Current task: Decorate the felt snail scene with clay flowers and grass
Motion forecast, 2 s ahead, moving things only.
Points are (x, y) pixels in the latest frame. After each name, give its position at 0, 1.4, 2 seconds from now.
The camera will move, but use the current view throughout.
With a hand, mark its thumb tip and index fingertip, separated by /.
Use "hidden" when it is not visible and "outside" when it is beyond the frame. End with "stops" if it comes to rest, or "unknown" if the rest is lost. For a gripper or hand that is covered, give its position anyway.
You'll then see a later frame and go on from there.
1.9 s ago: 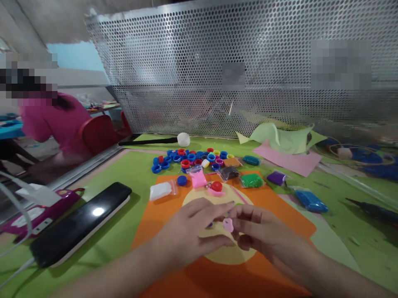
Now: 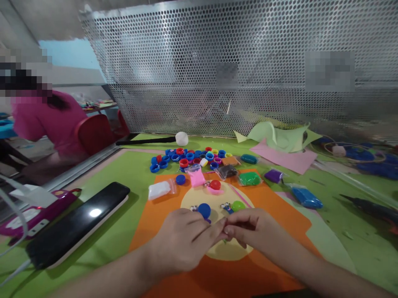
small lump of light pink clay: (226, 238) (234, 222) (231, 233)
left hand: (221, 232)/(224, 223) (214, 216)/(217, 217) (198, 190)/(203, 192)
right hand: (222, 230)/(224, 238) (229, 218)/(231, 222) (229, 232)/(225, 219)

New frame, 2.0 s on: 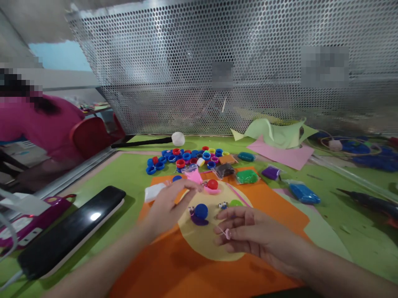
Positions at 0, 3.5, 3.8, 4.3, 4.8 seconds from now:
small lump of light pink clay: (228, 234) (231, 264) (231, 265) stops
left hand: (193, 191)/(199, 193) (214, 233)/(221, 239) (228, 261)/(229, 258) (225, 256)/(219, 270) (226, 255)/(224, 268)
right hand: (225, 233)/(222, 220) (229, 266)/(224, 264) (230, 269)/(226, 264) (228, 271)/(227, 267) (228, 272)/(220, 254)

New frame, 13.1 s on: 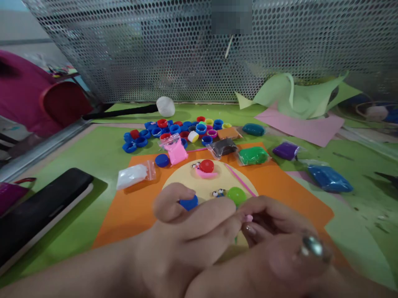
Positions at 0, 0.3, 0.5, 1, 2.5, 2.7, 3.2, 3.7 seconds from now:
small lump of light pink clay: (249, 219) (247, 222) (258, 212) (251, 218) (241, 241) (239, 237) (241, 242) (240, 242)
left hand: (225, 238)/(257, 227) (231, 248)/(264, 234) (232, 227)/(219, 149) (223, 229)/(225, 229) unknown
right hand: (238, 224)/(239, 224) (240, 223)/(243, 231) (249, 209)/(247, 218) (245, 214)/(244, 223) (237, 239)/(236, 243) (236, 238)/(235, 243) (242, 237)/(243, 255) (244, 239)/(242, 257)

